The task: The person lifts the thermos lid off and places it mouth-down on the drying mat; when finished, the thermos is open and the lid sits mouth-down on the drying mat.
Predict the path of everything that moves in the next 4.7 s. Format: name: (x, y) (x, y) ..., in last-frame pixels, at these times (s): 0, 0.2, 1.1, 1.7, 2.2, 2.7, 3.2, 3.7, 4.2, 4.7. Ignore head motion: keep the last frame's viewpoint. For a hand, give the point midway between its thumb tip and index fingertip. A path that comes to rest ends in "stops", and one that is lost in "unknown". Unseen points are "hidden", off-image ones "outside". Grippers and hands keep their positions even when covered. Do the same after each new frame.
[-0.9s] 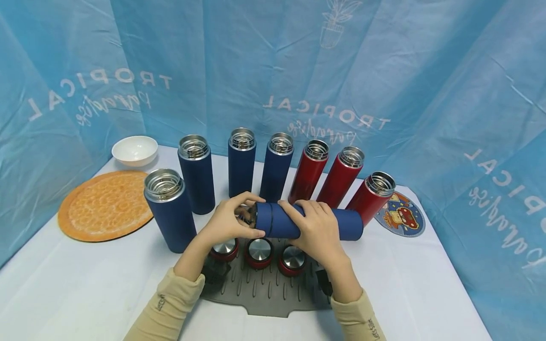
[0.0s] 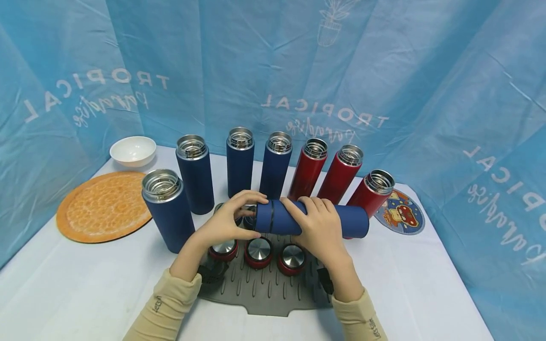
blue thermos body: (320, 220) (318, 221) (318, 222) (317, 222) (320, 222) (319, 221) (321, 221) (319, 221) (356, 207) (384, 230)
blue thermos lid: (264, 216) (262, 216) (261, 217) (260, 217) (262, 216) (260, 216) (262, 213) (256, 211) (253, 209) (259, 215)
left hand: (259, 216) (257, 214) (260, 216) (258, 206) (258, 216) (258, 202) (258, 211) (254, 198) (250, 198) (256, 205)
right hand: (279, 217) (275, 219) (275, 220) (275, 220) (277, 219) (277, 219) (278, 218) (278, 216) (347, 196) (384, 217)

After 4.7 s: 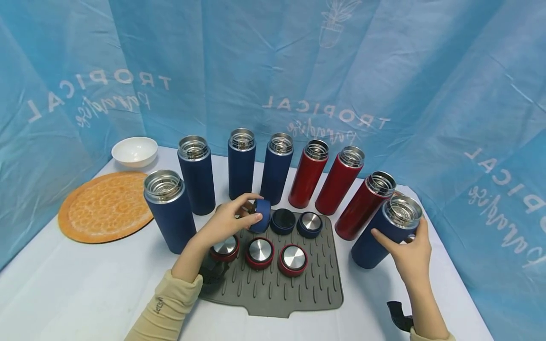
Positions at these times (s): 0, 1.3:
blue thermos lid: (260, 216) (338, 267)
left hand: (257, 206) (335, 266)

